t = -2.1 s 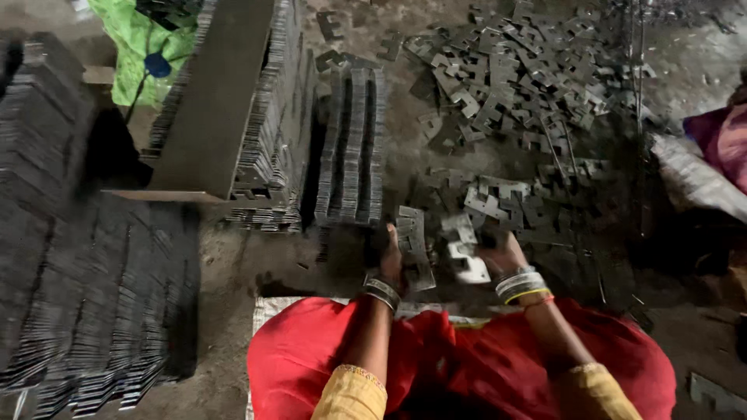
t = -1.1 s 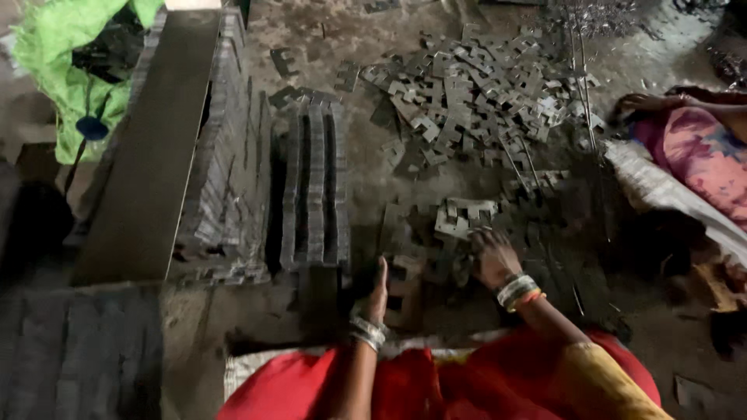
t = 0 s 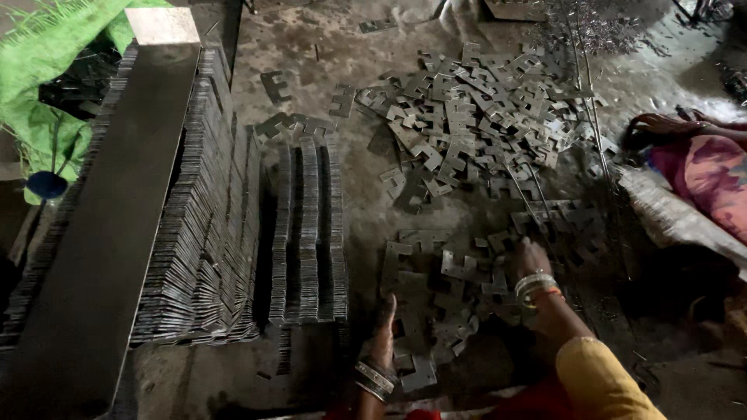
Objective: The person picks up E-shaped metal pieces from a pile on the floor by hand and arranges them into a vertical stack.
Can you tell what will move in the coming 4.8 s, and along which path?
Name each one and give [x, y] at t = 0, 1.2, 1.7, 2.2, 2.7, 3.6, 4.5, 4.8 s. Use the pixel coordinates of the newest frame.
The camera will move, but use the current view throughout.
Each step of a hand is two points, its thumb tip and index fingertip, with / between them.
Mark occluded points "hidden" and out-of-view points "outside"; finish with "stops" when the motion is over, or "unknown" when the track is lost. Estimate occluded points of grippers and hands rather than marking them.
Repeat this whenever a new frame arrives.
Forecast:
bunch of E-shaped metal pieces: [413, 344] [410, 324] [406, 322] [411, 326] [412, 320] [411, 323] [417, 328] [417, 319]
E-shaped metal piece: [473, 271] [473, 271] [455, 265] hidden hidden hidden hidden hidden
left hand: [376, 329]/[390, 300] [364, 324]/[382, 298] [350, 318]/[375, 296] [382, 304]/[387, 292] [396, 312]/[399, 292] [396, 290]/[392, 281] [411, 307]/[428, 304] [394, 307]/[416, 292]
right hand: [511, 257]/[519, 248] [495, 256]/[497, 248] [467, 292]/[462, 257] [515, 289]/[502, 257] [498, 310]/[478, 293] [463, 341]/[497, 310] [518, 289]/[514, 278] [505, 277]/[501, 269]

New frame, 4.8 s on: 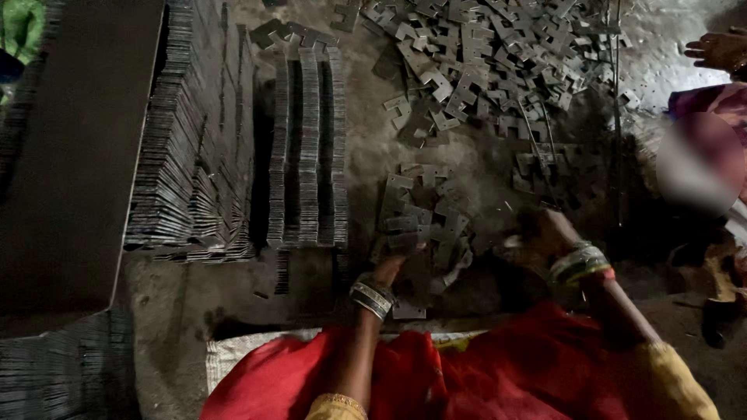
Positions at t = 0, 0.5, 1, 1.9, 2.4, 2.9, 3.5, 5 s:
bunch of E-shaped metal pieces: [410, 266] [409, 264] [408, 255] [410, 242] [407, 245] [411, 246] stops
left hand: [388, 253]/[412, 239] [362, 243]/[388, 227] [370, 239]/[394, 226] [393, 234]/[390, 216] [398, 242]/[412, 229] [387, 232]/[396, 219] [383, 230]/[389, 221] [387, 238]/[392, 221]
right hand: [509, 230]/[504, 222] [516, 264]/[519, 263] [503, 258]/[514, 253] [479, 242]/[473, 229] [446, 225]/[482, 215] [471, 246]/[480, 216] [468, 235]/[474, 207] [476, 236]/[487, 209]

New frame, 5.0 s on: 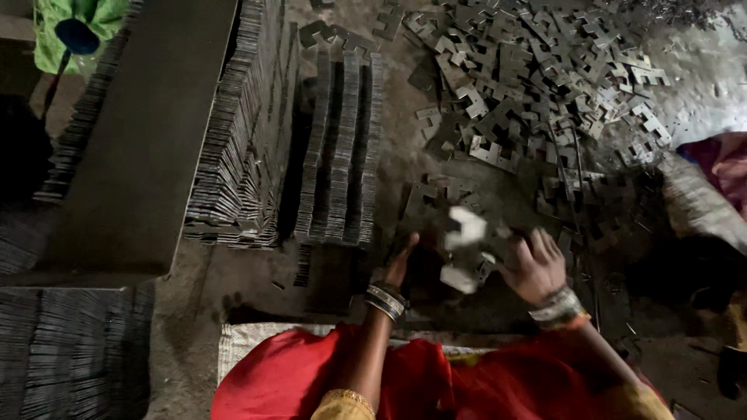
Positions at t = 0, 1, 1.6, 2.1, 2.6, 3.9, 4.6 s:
bunch of E-shaped metal pieces: [430, 264] [424, 253] [425, 256] [424, 257] [427, 256] [428, 259] [414, 291]
left hand: [407, 247]/[412, 231] [386, 238]/[408, 232] [392, 236]/[414, 231] [404, 236]/[415, 236] [408, 234]/[427, 238] [427, 268]/[431, 243] [383, 314]/[405, 245]
right hand: [498, 256]/[512, 231] [451, 225]/[460, 207] [482, 235]/[483, 221] [478, 284]/[482, 260] [476, 252]/[498, 226] [462, 274]/[460, 243] [391, 325]/[443, 267]

